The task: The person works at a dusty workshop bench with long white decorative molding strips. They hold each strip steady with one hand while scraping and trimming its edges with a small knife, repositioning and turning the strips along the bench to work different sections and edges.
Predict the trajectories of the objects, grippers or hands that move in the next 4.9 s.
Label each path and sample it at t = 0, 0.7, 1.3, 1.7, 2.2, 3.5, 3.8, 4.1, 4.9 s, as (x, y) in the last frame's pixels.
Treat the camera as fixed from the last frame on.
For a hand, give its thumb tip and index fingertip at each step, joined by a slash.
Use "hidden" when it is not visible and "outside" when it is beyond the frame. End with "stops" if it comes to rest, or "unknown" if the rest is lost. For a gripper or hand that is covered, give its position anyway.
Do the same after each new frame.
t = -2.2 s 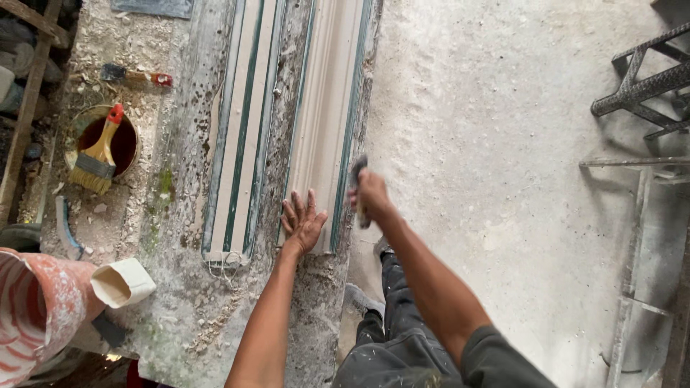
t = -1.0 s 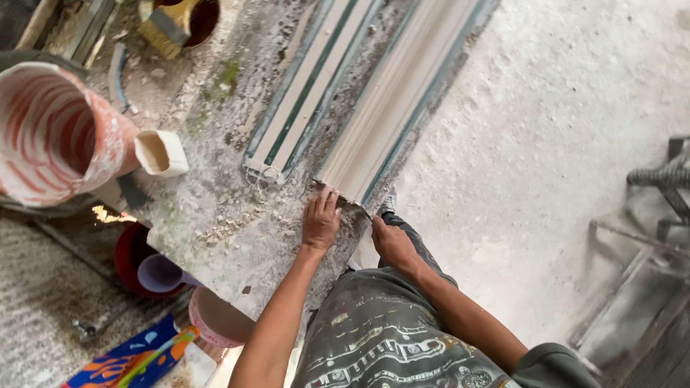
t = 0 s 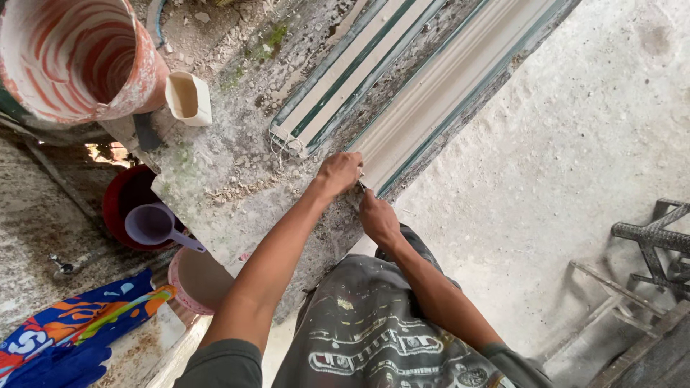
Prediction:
small knife with wrapped handle: (364, 190) (363, 182) (362, 183) (369, 192) (363, 190) (348, 187) (362, 214) (352, 184) (360, 224)
left hand: (354, 166)/(354, 165) (358, 154)/(377, 140) (363, 157)/(382, 139) (364, 158)/(378, 133) (365, 155)/(377, 133) (364, 160)/(374, 137) (361, 163)/(369, 140) (366, 160)/(374, 137) (312, 173)/(306, 158)
right hand: (369, 207)/(372, 204) (368, 196)/(371, 198) (360, 188)/(364, 188) (371, 209)/(367, 193) (366, 212)/(366, 198) (346, 207)/(344, 194) (363, 230)/(358, 209) (355, 205)/(355, 189) (354, 228)/(347, 206)

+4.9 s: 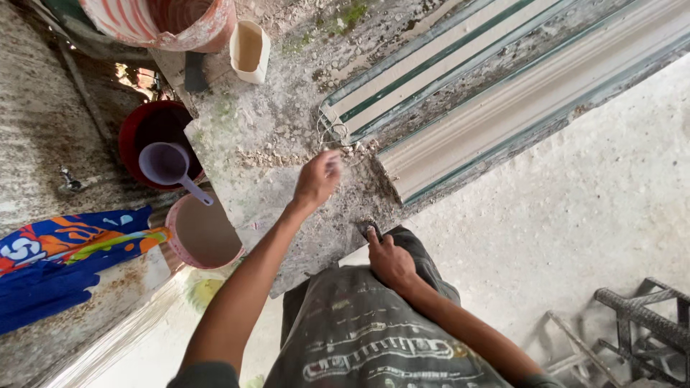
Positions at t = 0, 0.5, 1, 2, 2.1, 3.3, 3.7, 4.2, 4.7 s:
small knife with wrapped handle: (371, 232) (351, 216) (423, 232) (361, 261) (376, 274) (418, 193) (400, 184) (384, 181) (382, 184)
left hand: (340, 170)/(338, 153) (306, 200)/(302, 198) (341, 206)/(335, 188) (329, 222)/(325, 208) (334, 216)/(328, 216) (379, 190)/(371, 184) (372, 184)/(371, 182) (360, 179)/(365, 184) (360, 177)/(358, 186)
right hand: (364, 234)/(362, 211) (359, 230)/(355, 205) (417, 223)/(415, 222) (369, 256)/(362, 260) (376, 260)/(371, 255) (425, 201)/(419, 185) (413, 186)/(402, 178) (395, 185)/(395, 174) (399, 184)/(392, 175)

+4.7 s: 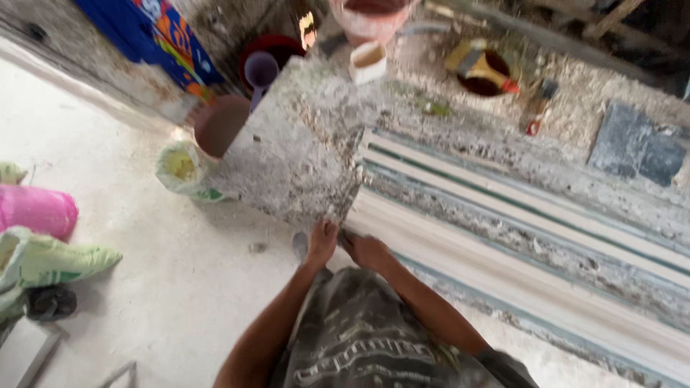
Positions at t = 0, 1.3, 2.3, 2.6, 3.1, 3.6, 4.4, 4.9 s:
small knife with wrapped handle: (346, 239) (393, 266) (399, 274) (333, 243) (404, 299) (355, 321) (328, 256) (403, 295)
left hand: (339, 217)/(333, 222) (351, 266)/(365, 247) (326, 252)/(327, 247) (322, 239)/(322, 234) (333, 219)/(332, 208) (326, 213)/(333, 201) (344, 235)/(353, 225) (363, 253)/(375, 243)
right hand: (354, 252)/(358, 243) (401, 280)/(400, 267) (396, 278)/(404, 284) (335, 250)/(339, 248) (399, 309)/(406, 308) (363, 313)/(356, 310) (354, 259)/(355, 263) (428, 293)/(417, 288)

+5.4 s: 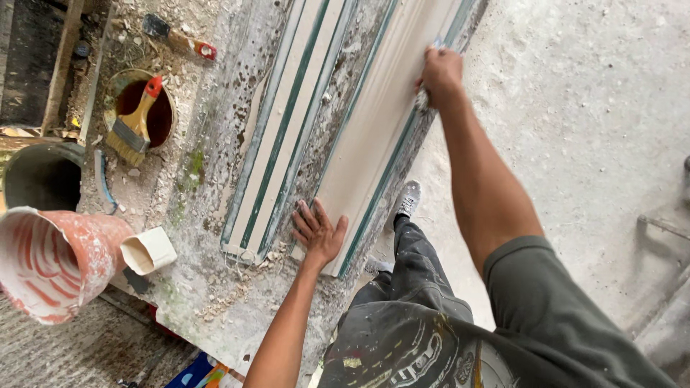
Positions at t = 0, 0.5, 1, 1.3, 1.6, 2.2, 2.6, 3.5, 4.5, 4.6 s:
small knife with wrapped handle: (429, 75) (385, 178) (361, 220) (388, 158) (425, 76) outside (389, 170) (380, 241) (378, 231) (391, 189)
left hand: (346, 218)/(314, 199) (344, 212)/(319, 192) (340, 204)/(319, 182) (350, 198)/(322, 172) (376, 164)/(348, 138) (376, 171)/(356, 146) (369, 162)/(349, 135) (347, 217)/(322, 194) stops
right hand: (429, 44)/(425, 57) (386, 154)/(383, 161) (358, 202)/(362, 200) (388, 123)/(385, 133) (427, 34)/(420, 51) outside (395, 142)/(399, 140) (395, 201)/(384, 208) (390, 209)/(379, 220) (408, 173)/(398, 180)

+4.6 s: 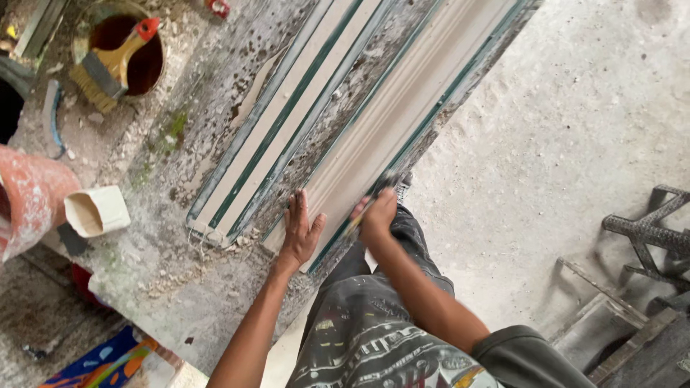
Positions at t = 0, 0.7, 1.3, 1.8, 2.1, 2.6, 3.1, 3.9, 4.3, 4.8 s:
small knife with wrapped handle: (370, 202) (502, 24) (522, 9) (444, 104) outside (412, 147) (437, 106) outside outside outside
left hand: (323, 216)/(302, 190) (391, 141)/(358, 107) (409, 125)/(369, 100) (408, 108)/(376, 87) (409, 106)/(378, 86) (409, 103)/(381, 84) (409, 105)/(381, 86) (448, 66)/(419, 38) (445, 63)/(418, 37) (455, 48)/(429, 17)
right hand: (389, 190)/(378, 194) (524, 2)/(507, 4) outside (466, 75)/(446, 84) outside (427, 110)/(420, 119) (444, 80)/(445, 85) outside outside outside

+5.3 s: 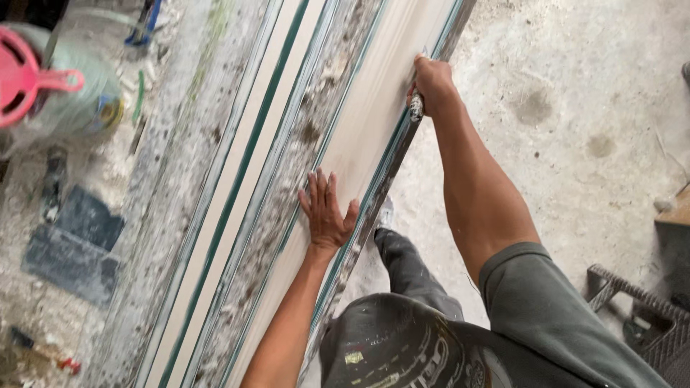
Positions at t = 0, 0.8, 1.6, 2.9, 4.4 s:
small knife with wrapped handle: (418, 92) (373, 177) outside outside outside
left hand: (353, 205)/(329, 178) (342, 189)/(322, 166) (385, 100)/(362, 79) outside outside
right hand: (415, 50)/(412, 69) (370, 151)/(365, 162) outside outside outside

